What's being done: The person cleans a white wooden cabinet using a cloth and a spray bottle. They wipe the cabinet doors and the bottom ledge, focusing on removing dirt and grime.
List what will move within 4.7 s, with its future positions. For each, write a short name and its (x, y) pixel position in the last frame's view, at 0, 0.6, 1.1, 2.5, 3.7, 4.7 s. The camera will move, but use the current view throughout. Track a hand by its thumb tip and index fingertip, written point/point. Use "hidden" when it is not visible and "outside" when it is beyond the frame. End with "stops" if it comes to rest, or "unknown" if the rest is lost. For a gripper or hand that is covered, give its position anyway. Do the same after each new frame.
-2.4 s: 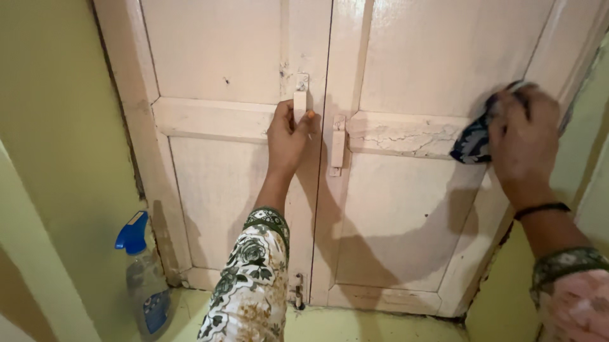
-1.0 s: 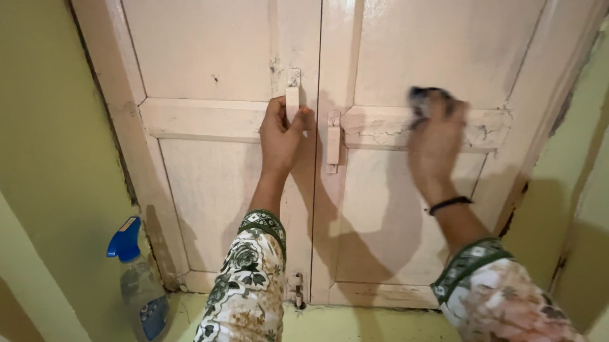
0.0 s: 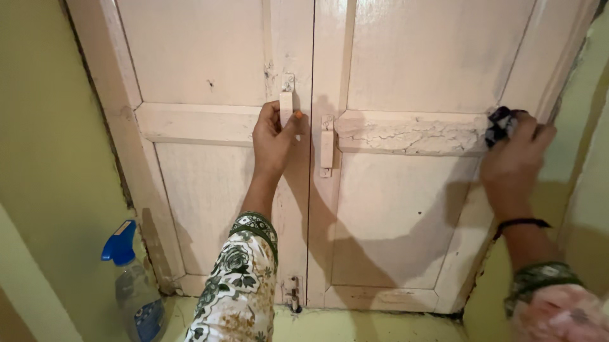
dark blue and white patterned cloth: (502, 125) (469, 135) (413, 167) (375, 146) (316, 131) (323, 164)
right hand: (507, 140)/(516, 118) (475, 154)/(491, 130) (418, 170)/(430, 160) (389, 159)/(388, 132) (307, 142)/(309, 130) (324, 171)/(326, 169)

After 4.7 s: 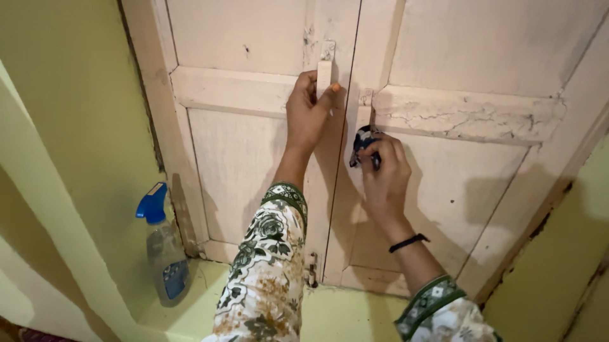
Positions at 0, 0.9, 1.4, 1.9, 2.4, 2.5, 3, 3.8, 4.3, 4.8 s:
dark blue and white patterned cloth: (365, 145) (361, 134) (360, 157) (368, 128) (371, 124) (365, 136) (365, 127) (357, 150) (390, 81) (463, 97)
right hand: (366, 153)/(369, 151) (359, 130)/(369, 120) (359, 152)/(370, 147) (365, 122)/(377, 117) (366, 116)/(378, 113) (362, 130)/(372, 128) (361, 121)/(376, 119) (355, 151)/(365, 144) (393, 95)/(388, 72) (469, 109)/(468, 93)

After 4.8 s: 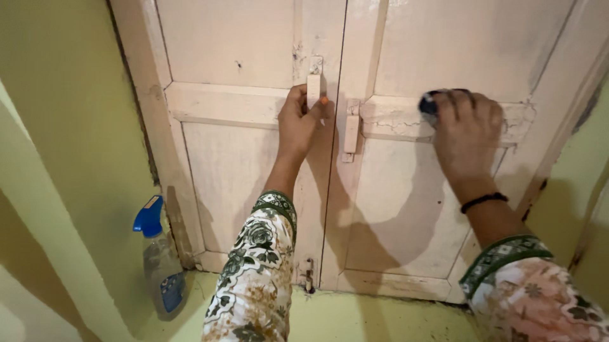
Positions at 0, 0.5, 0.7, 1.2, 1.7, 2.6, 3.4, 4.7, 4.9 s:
dark blue and white patterned cloth: (438, 104) (392, 95) (391, 95) (473, 129) (499, 120) (503, 109) (505, 127) (374, 108) (381, 136)
right hand: (444, 115)/(442, 101) (401, 101)/(394, 90) (379, 108)/(376, 89) (476, 145)/(468, 124) (502, 119)/(506, 99) (493, 120)/(507, 105) (506, 135)/(508, 126) (376, 126)/(369, 103) (382, 156)/(372, 137)

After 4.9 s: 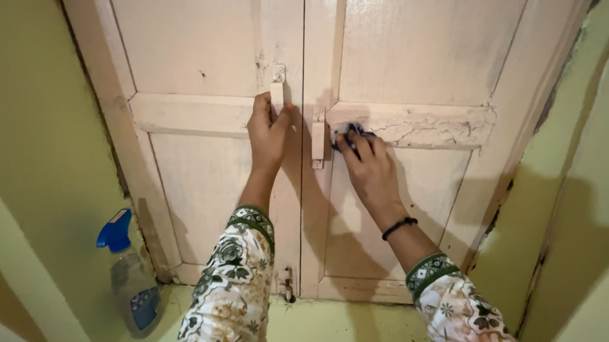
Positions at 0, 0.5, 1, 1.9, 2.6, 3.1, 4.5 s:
dark blue and white patterned cloth: (350, 136) (374, 110) (354, 143) (350, 126) (434, 149) (443, 125) (408, 118)
right hand: (352, 156)/(341, 137) (353, 117)/(345, 101) (357, 160)/(340, 144) (357, 139)/(343, 127) (451, 157)/(434, 146) (436, 131)/(444, 109) (387, 131)/(403, 111)

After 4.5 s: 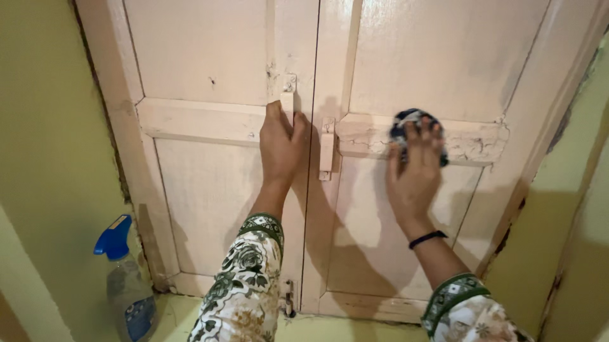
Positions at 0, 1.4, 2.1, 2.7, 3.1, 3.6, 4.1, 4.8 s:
dark blue and white patterned cloth: (417, 133) (350, 157) (327, 151) (325, 134) (338, 168) (332, 150) (322, 145) (327, 142)
right hand: (395, 145)/(411, 125) (352, 171)/(345, 152) (315, 169)/(318, 160) (322, 152)/(324, 134) (344, 150)/(340, 149) (323, 149)/(334, 141) (320, 154)/(322, 132) (326, 140)/(335, 130)

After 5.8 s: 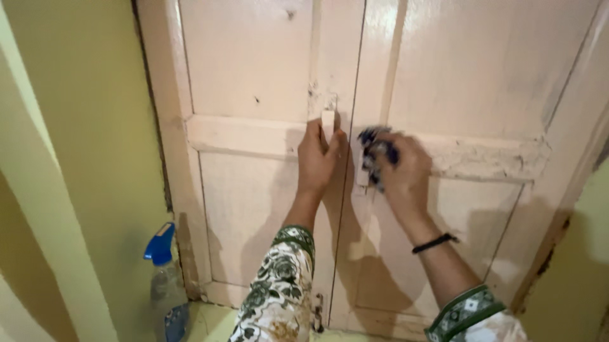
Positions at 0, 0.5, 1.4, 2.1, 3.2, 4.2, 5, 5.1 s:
dark blue and white patterned cloth: (377, 150) (345, 47) (346, 41) (345, 67) (355, 77) (356, 115) (358, 112) (360, 111)
right hand: (379, 152)/(381, 138) (343, 73)/(331, 50) (346, 60)/(335, 44) (354, 92)/(333, 68) (370, 100)/(340, 80) (360, 148)/(346, 127) (362, 147)/(347, 121) (364, 146)/(348, 122)

